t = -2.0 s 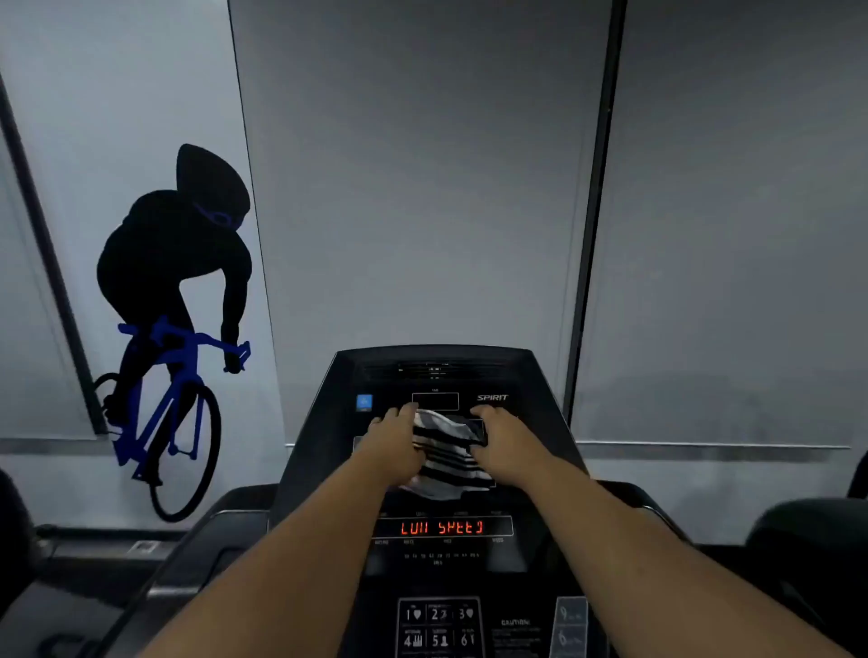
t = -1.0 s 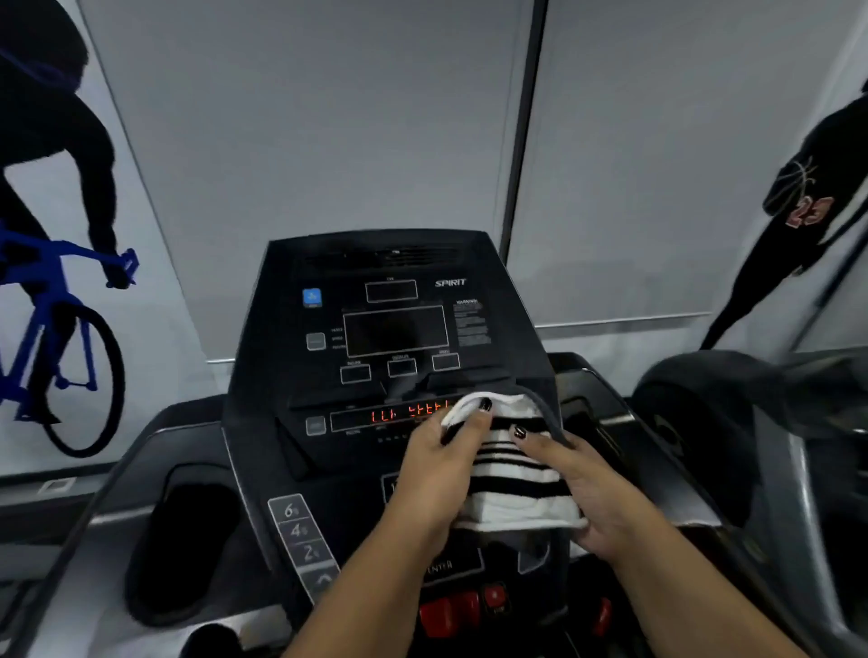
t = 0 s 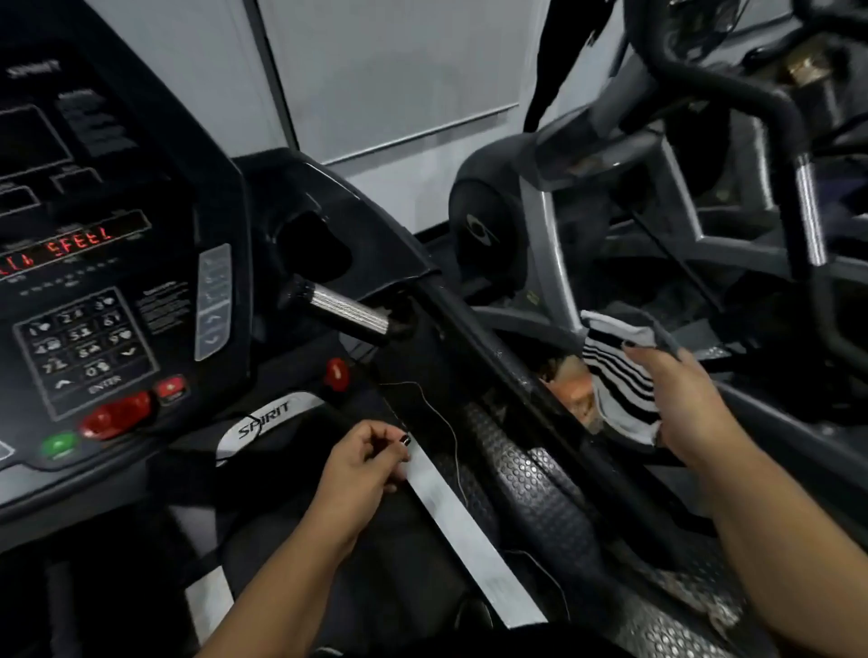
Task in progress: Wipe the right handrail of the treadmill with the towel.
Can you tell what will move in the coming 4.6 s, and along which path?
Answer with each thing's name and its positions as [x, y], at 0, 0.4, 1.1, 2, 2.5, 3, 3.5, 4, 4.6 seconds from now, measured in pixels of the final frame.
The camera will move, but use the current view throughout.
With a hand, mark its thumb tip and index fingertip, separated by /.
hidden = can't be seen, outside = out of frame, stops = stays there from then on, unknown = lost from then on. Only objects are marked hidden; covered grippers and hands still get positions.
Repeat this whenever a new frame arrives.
black, white and gray striped towel: [623, 376] [562, 433] [563, 412] [573, 446] [606, 451] [596, 461] [618, 464] [640, 494] [582, 454]
left hand: [400, 449]/[403, 443] [447, 459]/[451, 452] [457, 465]/[459, 460] [460, 461]/[464, 460] [458, 458]/[462, 456] [467, 449]/[471, 446] [471, 452]/[476, 449] [471, 457]/[475, 457] [481, 454]/[485, 453]
right hand: [624, 347]/[613, 333] [553, 465]/[563, 408] [553, 420]/[566, 408] [543, 468]/[581, 425] [597, 436]/[584, 462] [602, 496]/[604, 456] [599, 434]/[584, 456] [640, 482]/[622, 509] [602, 526]/[587, 455]

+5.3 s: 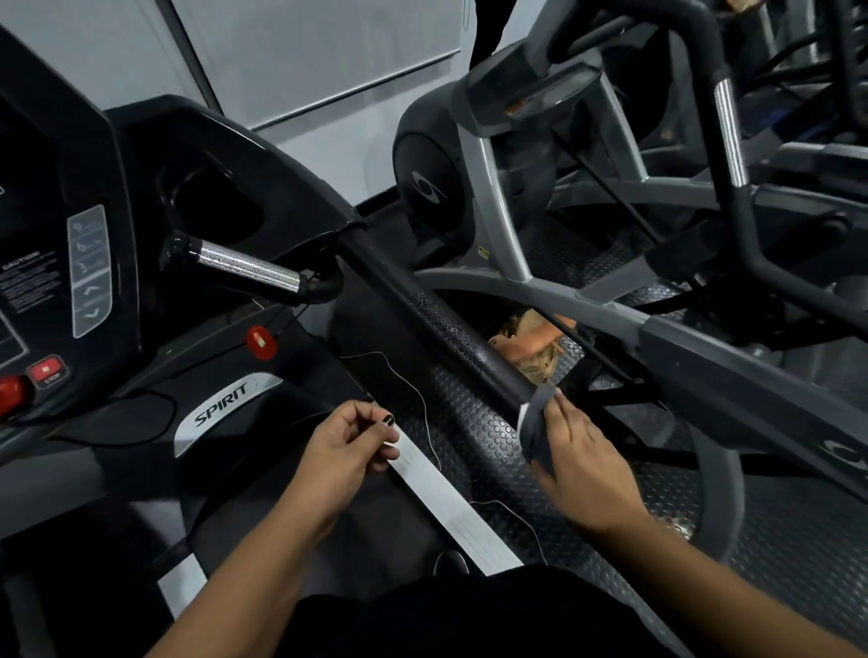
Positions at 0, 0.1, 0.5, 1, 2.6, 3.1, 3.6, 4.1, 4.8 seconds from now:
black, white and gray striped towel: [534, 425] [542, 430] [563, 417] [592, 468] hidden hidden [535, 464] [497, 431] [471, 379]
left hand: [386, 425]/[389, 423] [384, 422]/[388, 419] [393, 423]/[396, 421] [404, 419]/[409, 415] [339, 434]/[341, 430] [332, 441]/[334, 436] [340, 430]/[342, 425] [359, 427]/[361, 423] [365, 430]/[367, 424]
right hand: [541, 478]/[555, 414] [540, 475]/[560, 417] [534, 385]/[525, 382] [570, 425]/[574, 456] unknown

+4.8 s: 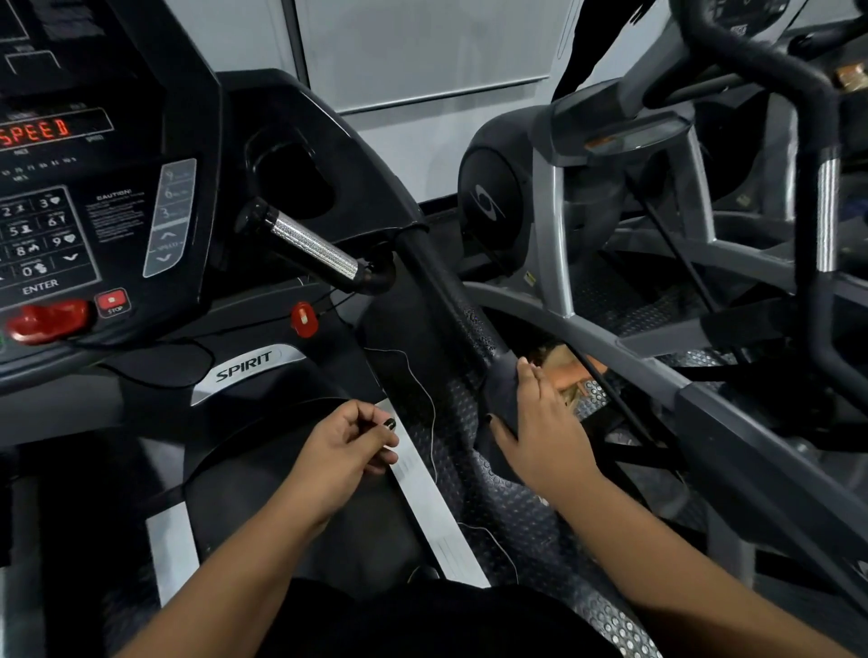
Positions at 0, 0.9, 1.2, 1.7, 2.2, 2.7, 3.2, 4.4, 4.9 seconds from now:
black, white and gray striped towel: [500, 404] [491, 367] [542, 396] [561, 456] [502, 394] [505, 394] [500, 382] [593, 522] [607, 525]
left hand: [386, 430]/[391, 425] [402, 415]/[406, 411] [407, 420]/[412, 415] [408, 420]/[412, 416] [413, 416]/[416, 413] [407, 420]/[411, 417] [406, 416]/[410, 413] [430, 429]/[435, 425] [434, 424]/[439, 420]
right hand: [490, 418]/[526, 359] [488, 345]/[504, 362] [520, 362]/[517, 393] [561, 434]/[568, 454] [505, 424]/[529, 372] [500, 430]/[534, 361] [485, 391]/[520, 373] [600, 473]/[580, 479] [591, 470]/[568, 484]

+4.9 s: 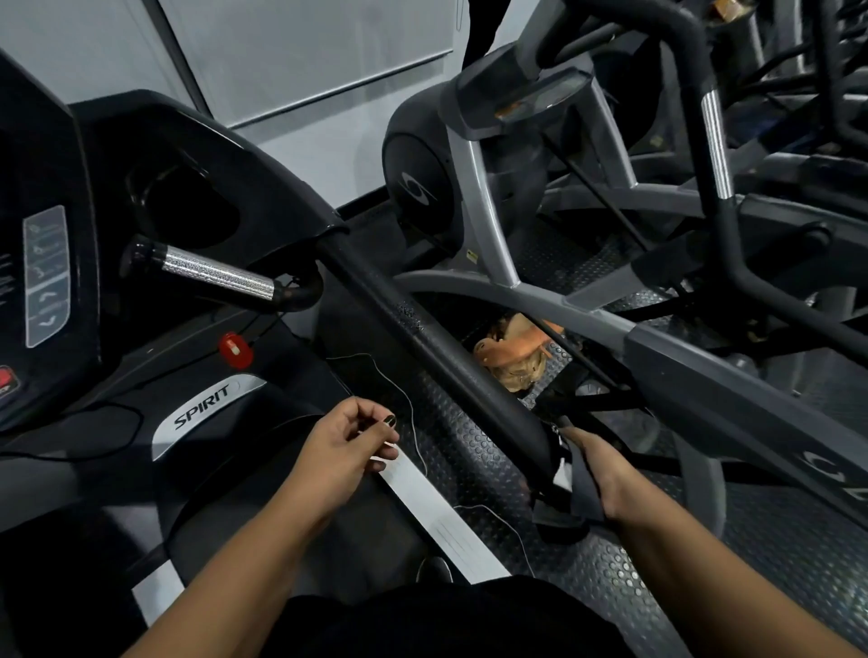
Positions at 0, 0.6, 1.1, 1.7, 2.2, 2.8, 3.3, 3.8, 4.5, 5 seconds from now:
black, white and gray striped towel: [575, 482] [509, 432] [445, 370] [452, 381] [488, 421] [464, 368] [495, 433] [465, 380] [547, 512] [534, 490]
left hand: [386, 428]/[389, 423] [392, 422]/[393, 417] [457, 397]/[473, 402] [445, 318]/[463, 348] [447, 362]/[483, 385] [420, 349]/[443, 350] [486, 412]/[513, 415] [423, 357]/[459, 364] [542, 464]/[579, 479] [531, 441]/[576, 454]
right hand: [551, 433]/[533, 452] [498, 458]/[535, 408] [457, 336]/[450, 344] [579, 363]/[538, 362] [586, 375]/[559, 375] [603, 401]/[579, 403] [637, 391]/[614, 388] [632, 401]/[604, 400] [649, 405]/[616, 402] [627, 366]/[600, 367]

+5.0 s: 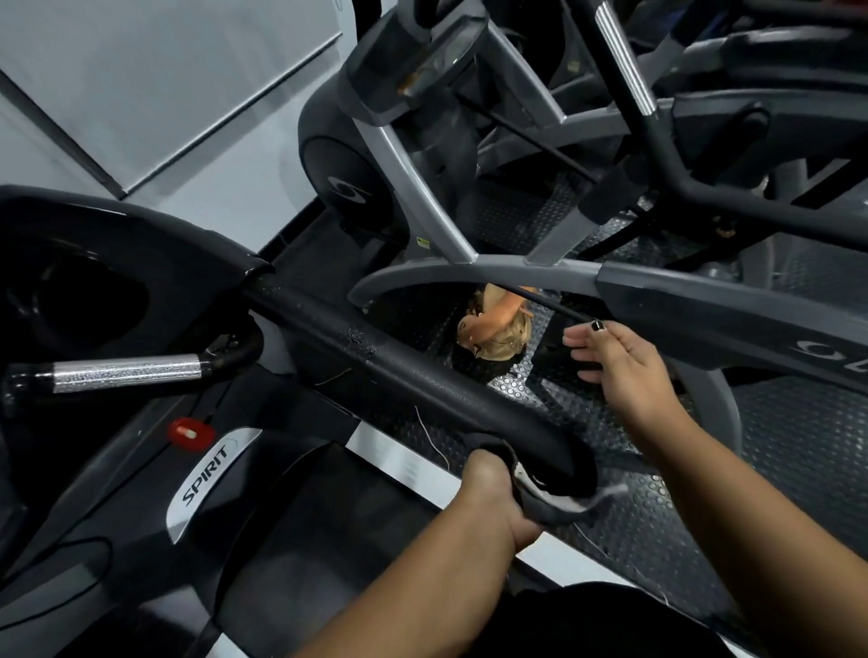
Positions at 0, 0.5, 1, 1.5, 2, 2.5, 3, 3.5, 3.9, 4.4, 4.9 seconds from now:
black, white and gray striped towel: [537, 486] [437, 389] [373, 355] [394, 364] [281, 310] [322, 326] [282, 301] [277, 302] [276, 306] [266, 307] [325, 342]
left hand: [521, 435]/[569, 435] [424, 385]/[410, 395] [350, 339]/[358, 362] [375, 363]/[374, 382] [259, 305]/[299, 316] [304, 324]/[326, 340] [273, 275]/[310, 297] [270, 303]/[296, 315] [277, 308]/[305, 319] [262, 303]/[295, 310] [320, 341]/[345, 352]
right hand: [594, 328]/[568, 337] [535, 329]/[510, 332] [489, 341]/[464, 335] [466, 340]/[444, 333] [418, 329]/[405, 321] [402, 332]/[391, 319] [414, 336]/[399, 322] [415, 335]/[397, 325] [416, 343]/[401, 335] [420, 337]/[402, 328] [428, 337]/[414, 325]

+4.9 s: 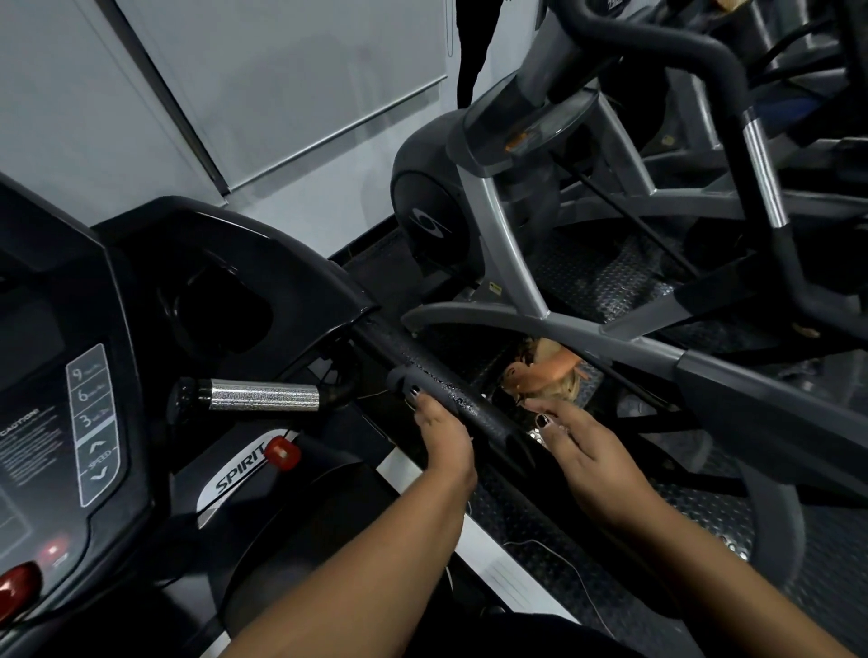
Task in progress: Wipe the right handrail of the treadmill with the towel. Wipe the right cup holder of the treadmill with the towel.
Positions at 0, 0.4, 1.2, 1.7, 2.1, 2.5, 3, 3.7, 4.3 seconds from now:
black, white and gray striped towel: [416, 387] [438, 390] [458, 434] [472, 420] [444, 399] [405, 346] [430, 384] [384, 326] [400, 359]
left hand: [417, 388]/[428, 398] [437, 388]/[431, 413] [459, 423]/[505, 437] [498, 427]/[477, 421] [433, 455]/[453, 447] [405, 442]/[417, 430] [198, 279]/[208, 270] [181, 344]/[171, 326] [169, 353]/[120, 318]
right hand: [542, 420]/[524, 401] [555, 429]/[534, 406] [563, 428]/[541, 412] [555, 455]/[531, 411] [450, 424]/[459, 380] [396, 364]/[411, 326] [432, 386]/[435, 357] [384, 304]/[394, 323] [399, 378]/[414, 333]

